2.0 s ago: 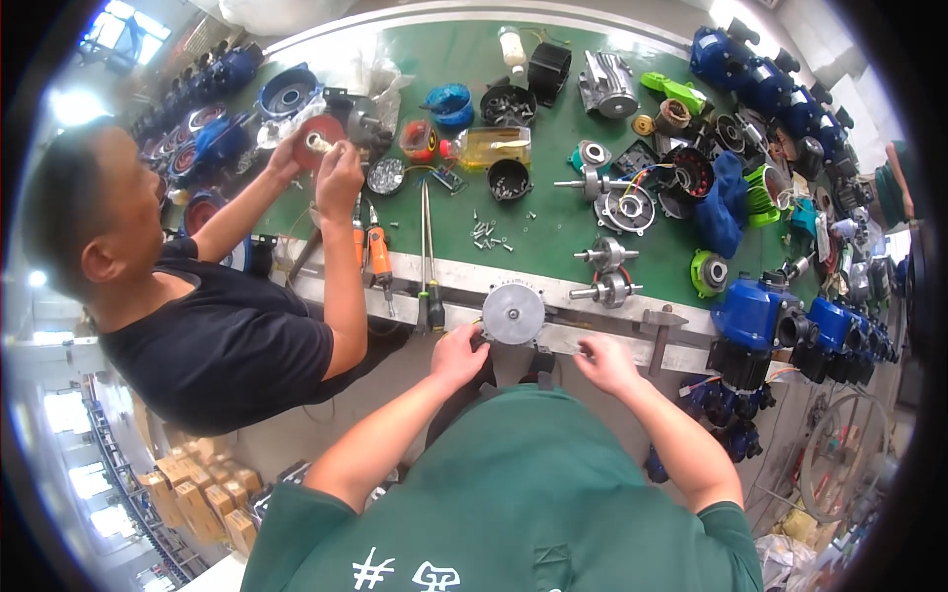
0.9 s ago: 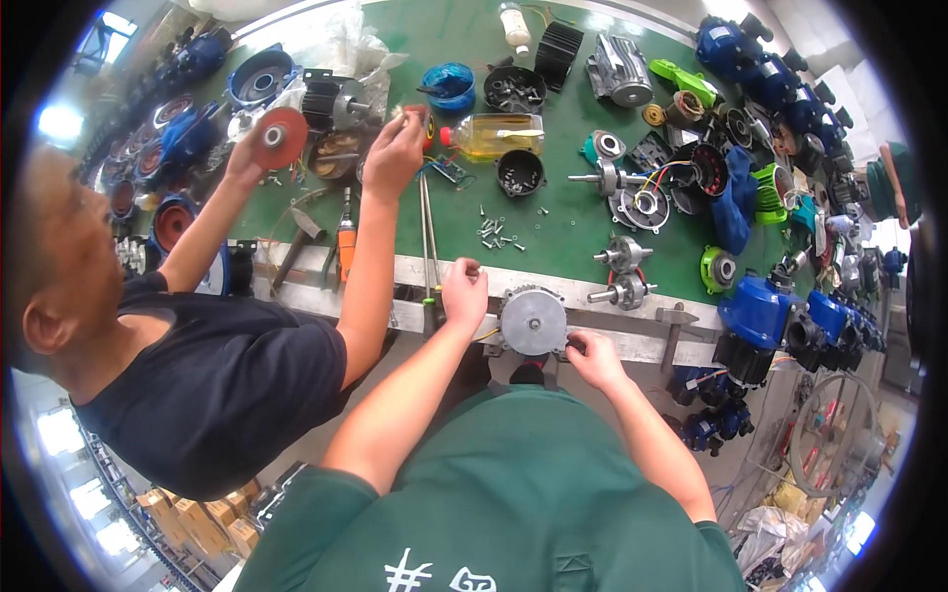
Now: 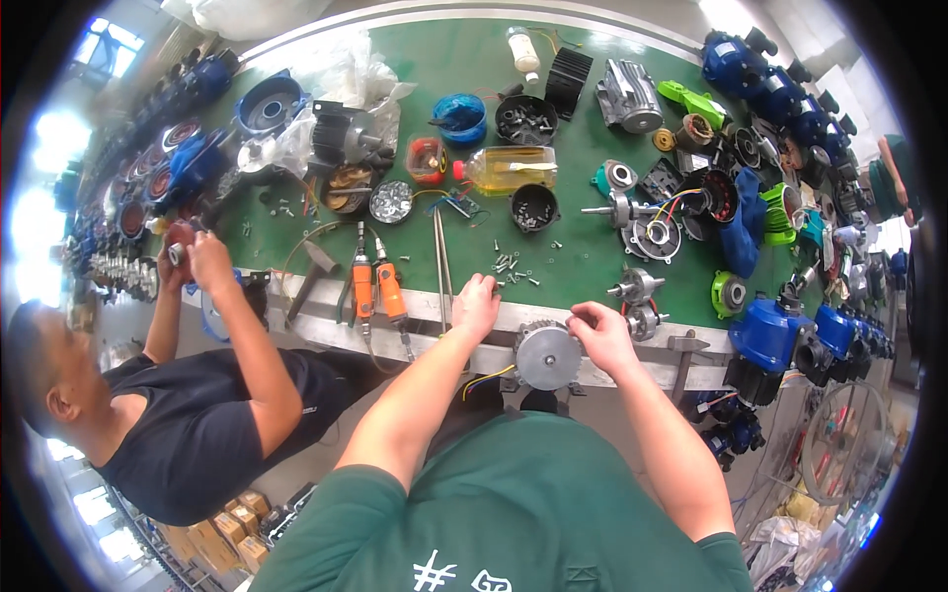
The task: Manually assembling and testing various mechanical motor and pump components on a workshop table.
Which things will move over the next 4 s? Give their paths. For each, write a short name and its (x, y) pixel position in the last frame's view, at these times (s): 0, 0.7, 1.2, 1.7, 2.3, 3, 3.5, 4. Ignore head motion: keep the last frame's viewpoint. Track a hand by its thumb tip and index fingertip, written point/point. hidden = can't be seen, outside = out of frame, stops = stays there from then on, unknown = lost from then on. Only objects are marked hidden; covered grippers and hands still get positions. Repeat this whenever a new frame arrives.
small silver bolt: hidden hidden (559, 320) (609, 361) (574, 388) hidden hidden hidden
left hand: (498, 296)/(493, 289) (500, 283)/(494, 279) (542, 313)/(540, 305) (496, 259)/(505, 251) (491, 261)/(497, 251) (524, 327)/(527, 315) (542, 329)/(543, 323) (546, 326)/(544, 319)
right hand: (572, 321)/(572, 313) (559, 315)/(560, 306) (566, 314)/(566, 309) (617, 362)/(619, 349) (581, 392)/(586, 378) (578, 381)/(582, 379) (592, 372)/(596, 368) (596, 370)/(603, 367)

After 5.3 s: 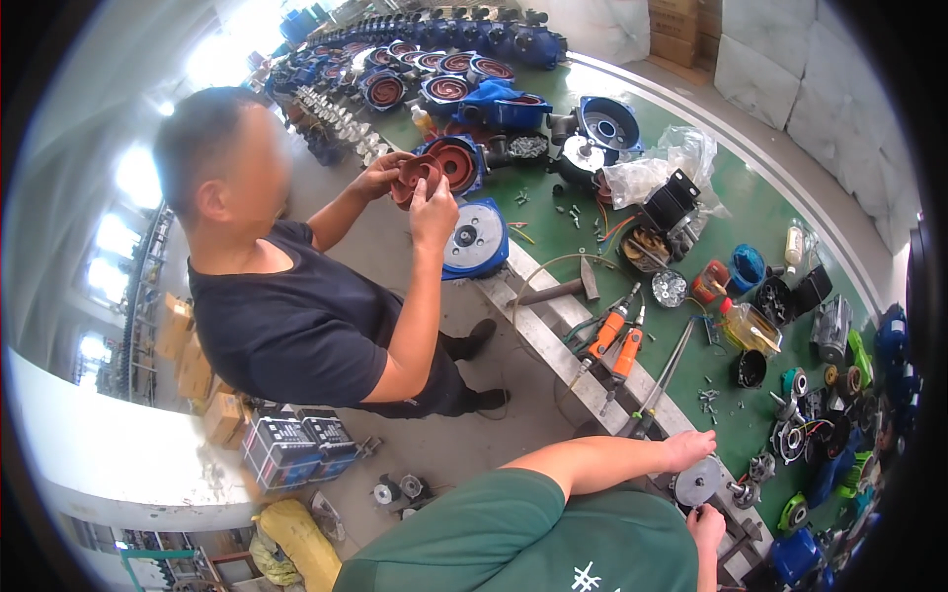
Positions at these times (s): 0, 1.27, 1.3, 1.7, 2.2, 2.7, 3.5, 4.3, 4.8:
left hand: (697, 455)/(702, 450) (692, 460)/(694, 452) (690, 457)/(691, 449) (689, 458)/(694, 454) (691, 392)/(694, 389) (690, 390)/(695, 386) (689, 396)/(693, 392) (698, 407)/(700, 404) (701, 435)/(704, 432)

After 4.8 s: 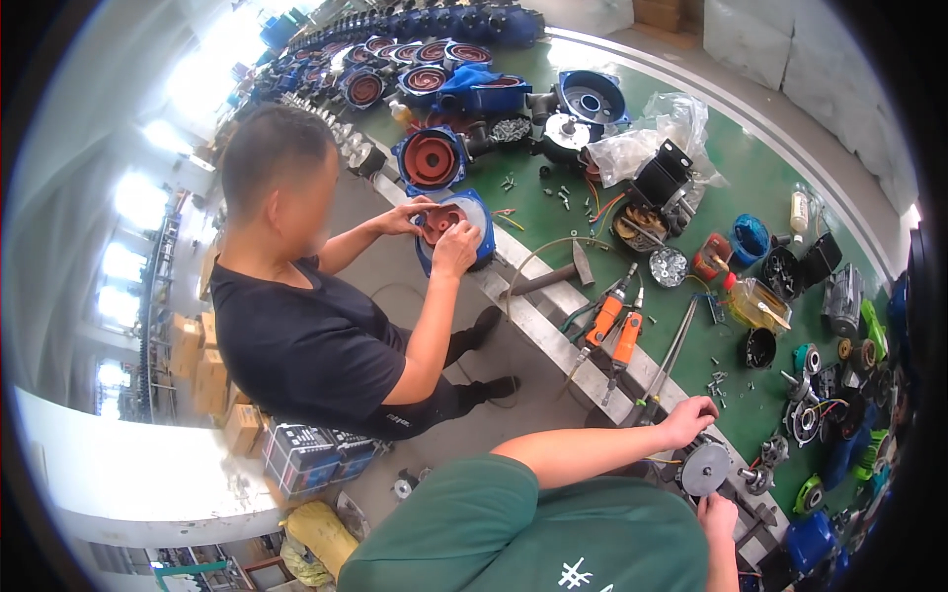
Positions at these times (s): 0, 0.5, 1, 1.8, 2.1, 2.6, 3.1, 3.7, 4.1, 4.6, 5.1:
small silver bolt: hidden (724, 468) (710, 483) (721, 476) (731, 484) (722, 461) hidden hidden hidden hidden hidden
left hand: (709, 420)/(711, 416) (720, 470)/(723, 470) (710, 482)/(711, 477) (702, 433)/(707, 427) (694, 389)/(699, 384) (702, 391)/(704, 387) (662, 450)/(663, 448) stops
right hand: (702, 501)/(708, 508) (730, 475)/(727, 464) (707, 490)/(709, 484) (725, 480)/(730, 471) (736, 489)/(742, 481) (724, 465)/(730, 459) (719, 453)/(719, 443) (716, 461)/(715, 453) stops

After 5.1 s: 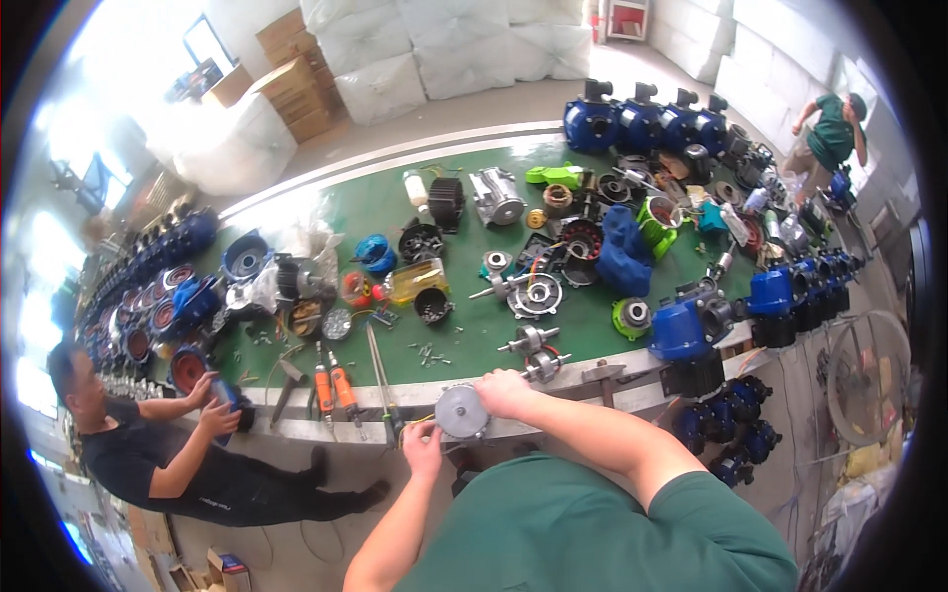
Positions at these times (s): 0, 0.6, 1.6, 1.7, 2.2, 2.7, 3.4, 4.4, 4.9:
orange pneumatic screwdriver: (342, 388) (342, 388) (342, 388) (342, 388) (342, 388) (342, 388) (342, 388) (328, 372) (411, 378)
left hand: (439, 430)/(432, 425) (442, 440)/(439, 438) (445, 442)/(441, 437) (453, 438)/(445, 434) (452, 437)/(445, 433) (456, 437)/(448, 433) (412, 428)/(406, 423) (358, 390)/(351, 390) (427, 411)/(420, 388)
right hand: (488, 396)/(489, 394) (479, 395)/(481, 394) (483, 396)/(487, 395) (484, 391)/(489, 388) (482, 387)/(491, 383) (486, 389)/(495, 385) (493, 383)/(507, 384) (493, 386)/(506, 383) (403, 402)/(387, 363)

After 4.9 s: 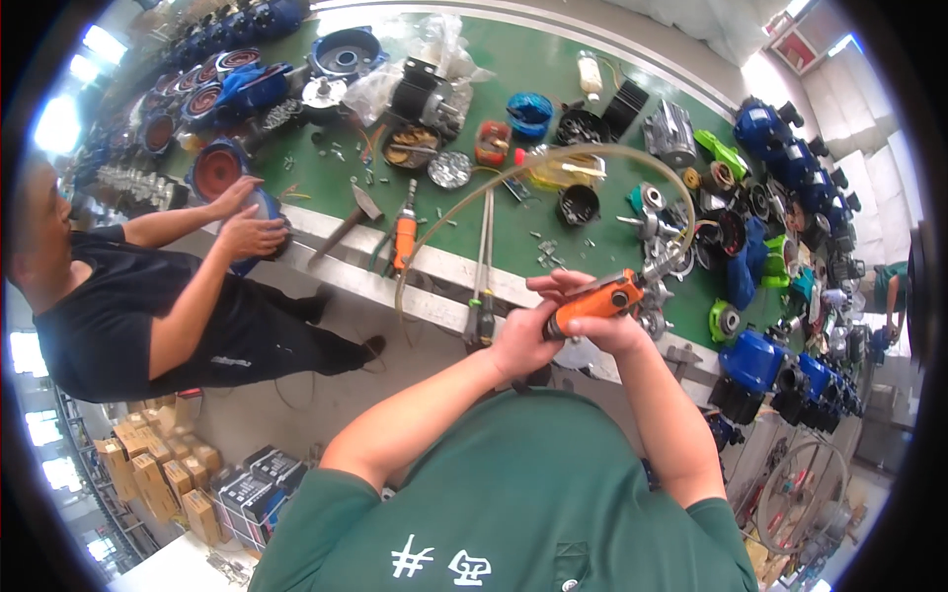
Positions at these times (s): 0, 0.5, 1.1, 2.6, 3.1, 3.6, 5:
orange pneumatic screwdriver: (595, 305) (655, 303) (630, 316) (572, 357) (569, 357) (609, 300) (637, 372)
motor with round silver end cover: (582, 355) (565, 332) (563, 329) (555, 335) (554, 336) (571, 325) (570, 326)
left hand: (556, 331)/(561, 303) (555, 360)/(519, 335) (549, 353)/(521, 335) (555, 352)/(525, 333) stops
right hand: (570, 328)/(555, 266) (620, 305)/(631, 276) (601, 315)/(603, 294) (545, 357)/(541, 340) (544, 357)/(539, 338) (575, 297)/(580, 269) (605, 360)/(612, 338)

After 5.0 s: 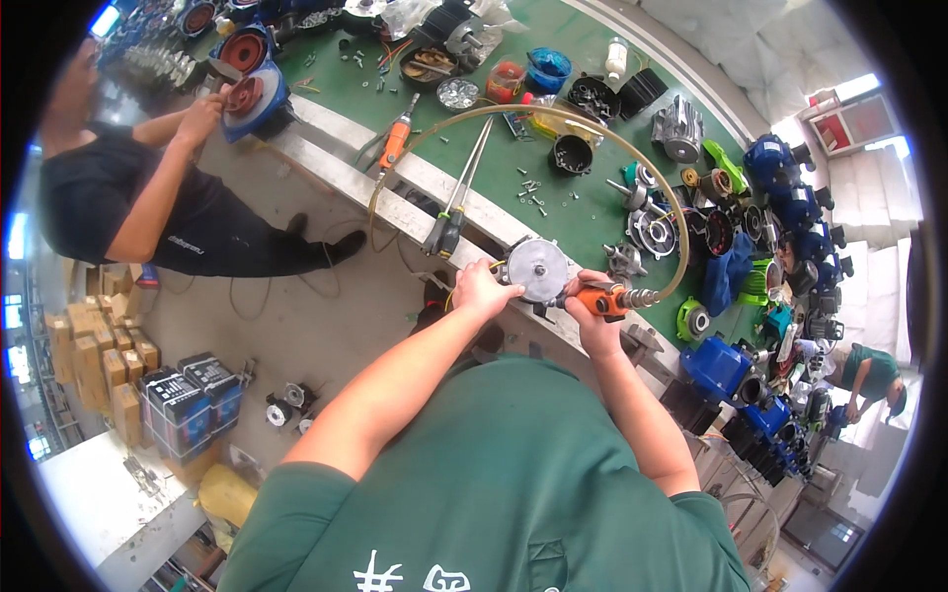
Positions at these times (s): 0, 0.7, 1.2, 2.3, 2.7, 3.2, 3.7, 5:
orange pneumatic screwdriver: (600, 300) (588, 302) (551, 228) (426, 134) stops
motor with round silver end cover: (538, 271) (535, 269) (538, 275) (538, 275) (538, 275) (514, 270) (517, 256) (546, 282)
left hand: (520, 291)/(489, 269) (518, 290)/(486, 269) (510, 280)/(511, 252) (447, 176)/(434, 168) (446, 225)/(445, 204) (498, 293)/(528, 245) (504, 283)/(530, 238) (515, 295)/(542, 245)
right hand: (566, 300)/(579, 276) (553, 301)/(561, 284) (541, 265)/(551, 234) (581, 342)/(589, 333) (548, 312)/(558, 305) (519, 284)/(528, 281) (517, 261)/(524, 262) (554, 289)/(566, 294)

